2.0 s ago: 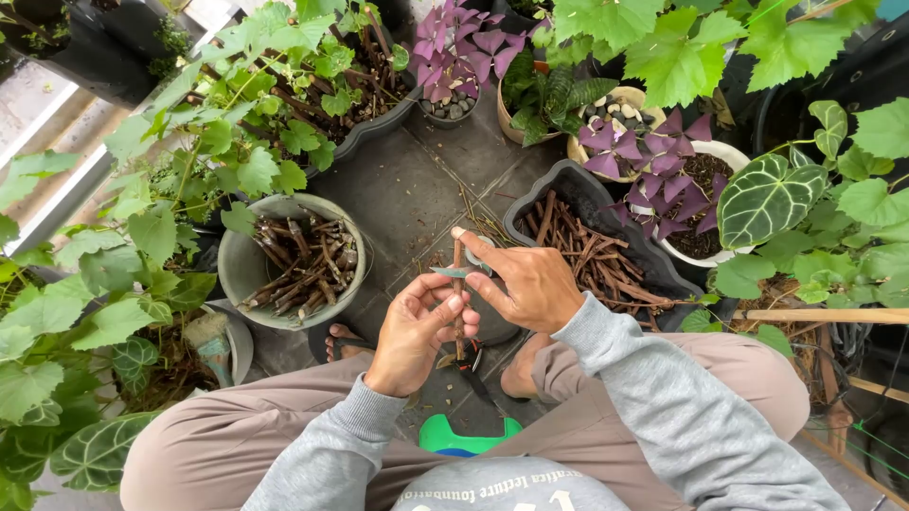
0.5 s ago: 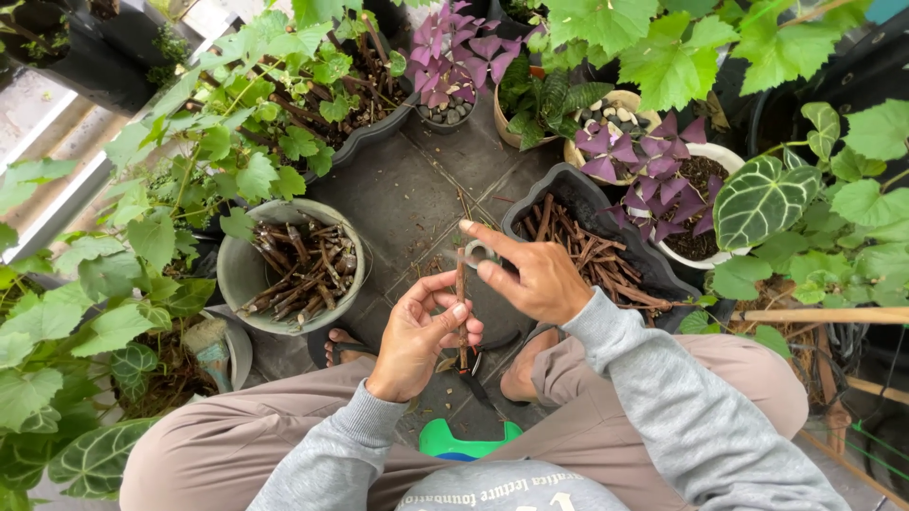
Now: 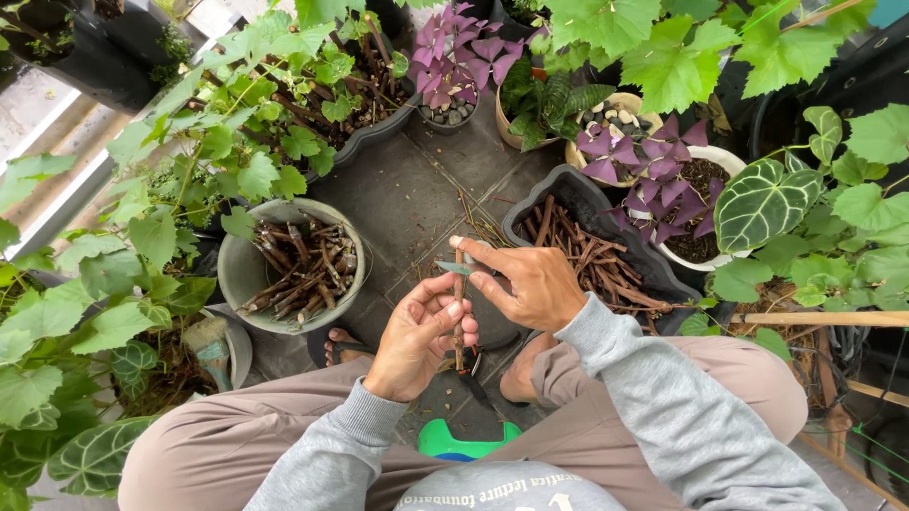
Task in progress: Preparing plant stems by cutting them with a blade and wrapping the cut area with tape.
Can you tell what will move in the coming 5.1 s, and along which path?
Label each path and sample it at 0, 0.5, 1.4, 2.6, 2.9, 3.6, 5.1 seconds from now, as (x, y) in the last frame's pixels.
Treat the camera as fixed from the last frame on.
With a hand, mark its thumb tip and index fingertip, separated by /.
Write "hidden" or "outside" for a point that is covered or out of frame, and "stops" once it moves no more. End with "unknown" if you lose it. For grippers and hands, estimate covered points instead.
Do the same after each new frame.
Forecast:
small metal blade knife: (460, 268) (461, 253) (473, 245) (474, 275) (460, 280) (484, 245) (463, 253)
right hand: (472, 275)/(449, 238) (481, 261)/(458, 241) (485, 255)/(462, 226) (477, 283)/(457, 234) (477, 286)/(456, 238) (491, 253)/(470, 228) (483, 260)/(461, 244)

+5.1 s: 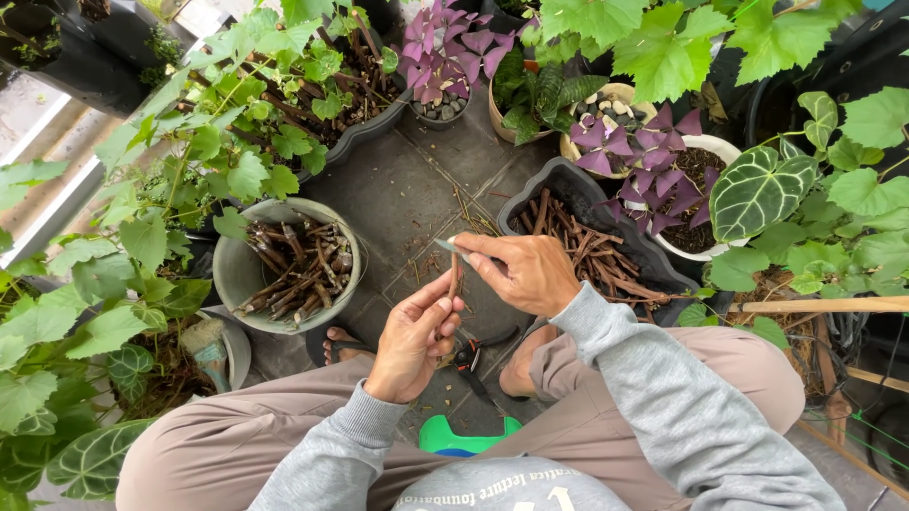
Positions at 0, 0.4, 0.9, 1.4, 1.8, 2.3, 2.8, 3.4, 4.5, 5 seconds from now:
small metal blade knife: (456, 248) (452, 271) (454, 256) (449, 278) (453, 255) (453, 258) (452, 266) (452, 257) (453, 262) (466, 244)
right hand: (476, 255)/(454, 240) (468, 273)/(448, 237) (474, 259)/(451, 242) (467, 278)/(447, 235) (473, 262)/(454, 239) (473, 265)/(450, 241) (469, 271)/(447, 237) (473, 264)/(447, 240) (473, 266)/(450, 239) (480, 246)/(456, 223)

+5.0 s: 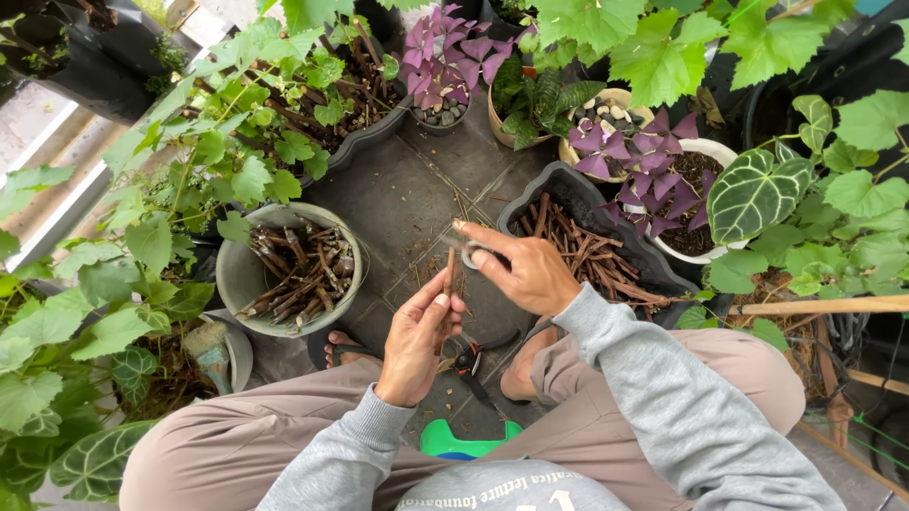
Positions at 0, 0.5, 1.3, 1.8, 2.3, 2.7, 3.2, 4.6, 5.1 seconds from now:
small metal blade knife: (464, 244) (450, 266) (450, 265) (450, 278) (455, 252) (452, 256) (454, 255) (454, 264) (451, 266)
right hand: (478, 246)/(454, 224) (471, 270)/(446, 238) (470, 269)/(444, 241) (468, 279)/(447, 236) (478, 259)/(453, 241) (475, 265)/(450, 238) (471, 260)/(449, 235) (473, 273)/(448, 240) (470, 273)/(447, 237)

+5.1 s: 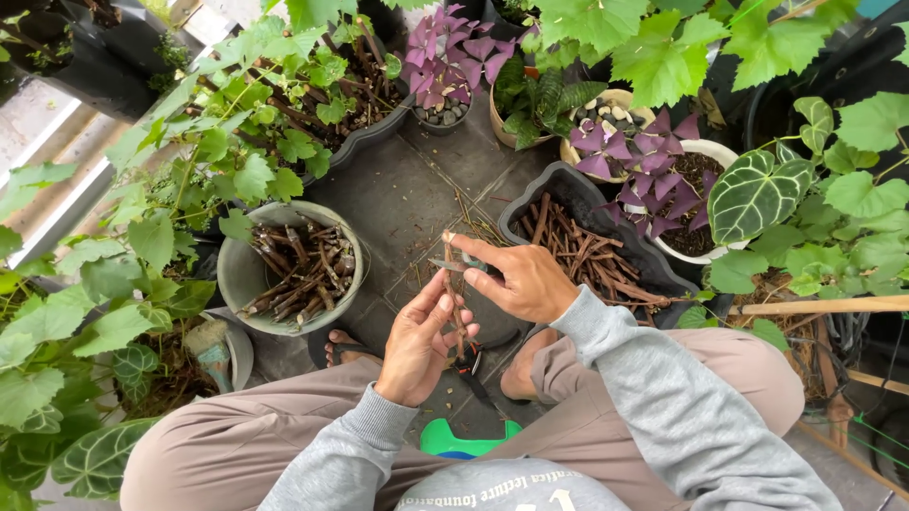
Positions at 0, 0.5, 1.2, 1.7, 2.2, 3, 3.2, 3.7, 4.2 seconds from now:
brown plant stem cutting: (453, 301) (453, 303) (444, 298) (428, 281) (466, 287) (437, 275) (443, 276) (459, 287) (434, 278)
small metal blade knife: (453, 265) (461, 256) (470, 238) (466, 267) (488, 221) (444, 285) (446, 269) (489, 206) (442, 287)
left hand: (451, 299)/(450, 267) (450, 299)/(452, 268) (437, 292)/(444, 267) (432, 283)/(434, 270) (461, 309)/(466, 281) (436, 290)/(438, 287) (440, 290)/(445, 288) (457, 306)/(459, 299) (434, 293)/(433, 290)
right hand: (472, 272)/(449, 237) (478, 260)/(452, 233) (488, 238)/(475, 248) (462, 283)/(474, 289) (484, 251)/(493, 244) (458, 285)/(443, 267) (463, 271)/(448, 250) (504, 220)/(495, 199) (454, 288)/(448, 271)

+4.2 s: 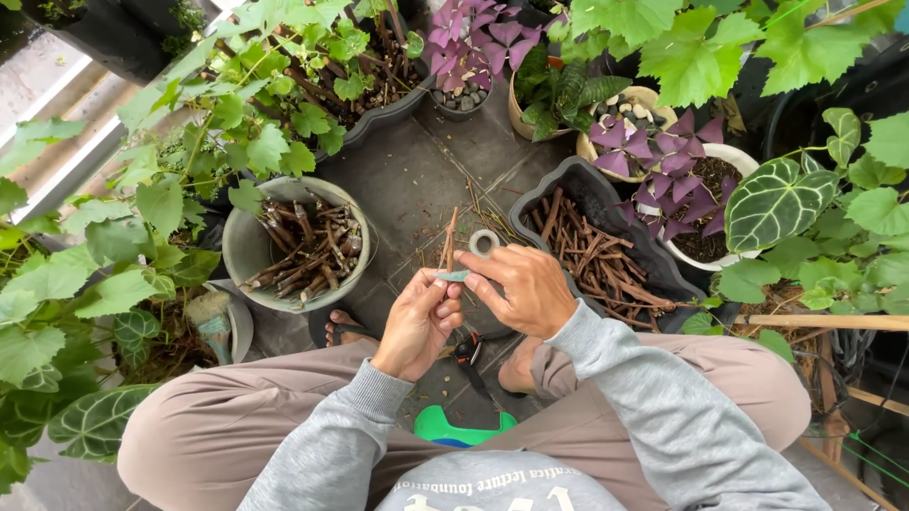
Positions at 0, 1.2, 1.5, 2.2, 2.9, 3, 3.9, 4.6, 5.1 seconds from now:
brown plant stem cutting: (446, 265) (458, 272) (449, 264) (450, 266) (451, 267) (453, 274) (452, 273) (448, 274) (460, 285)
small metal blade knife: (454, 275) (472, 244) (462, 276) (459, 272) (455, 273) (463, 250) (467, 253) (462, 262) (478, 231)
left hand: (444, 281)/(444, 278) (453, 286)/(451, 283) (444, 279)/(444, 279) (443, 281)/(444, 281) (444, 280)/(444, 286) (445, 282)/(451, 283) (443, 283)/(450, 286) (442, 285)/(451, 285) (451, 290)/(460, 293)
right hand: (467, 278)/(461, 259) (483, 250)/(486, 226) (473, 263)/(458, 256) (474, 266)/(464, 256) (471, 274)/(464, 253) (476, 257)/(475, 238) (481, 256)/(478, 241) (477, 265)/(470, 239) (493, 238)/(492, 220)

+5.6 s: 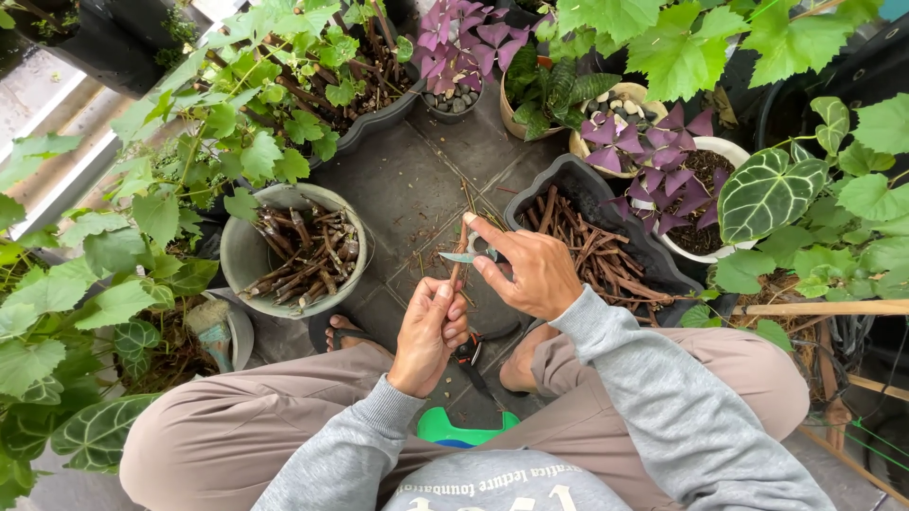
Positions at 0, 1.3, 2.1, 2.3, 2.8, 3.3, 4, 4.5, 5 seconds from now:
small metal blade knife: (460, 257) (472, 230) (472, 227) (487, 209) (487, 235) (474, 230) (488, 228) (454, 258) (453, 266)
left hand: (446, 285)/(454, 287) (457, 289)/(463, 290) (461, 293)/(464, 293) (455, 289)/(460, 288) (446, 282)/(450, 278) (444, 282)/(450, 281) (438, 283)/(453, 277) (449, 285)/(454, 273) (442, 281)/(452, 266)
right hand: (477, 259)/(469, 216) (493, 236)/(476, 220) (492, 234)/(476, 220) (506, 215)/(486, 202) (488, 247)/(475, 222) (488, 239)/(491, 207) (493, 242)/(480, 214) (472, 264)/(465, 228) (467, 271)/(462, 235)

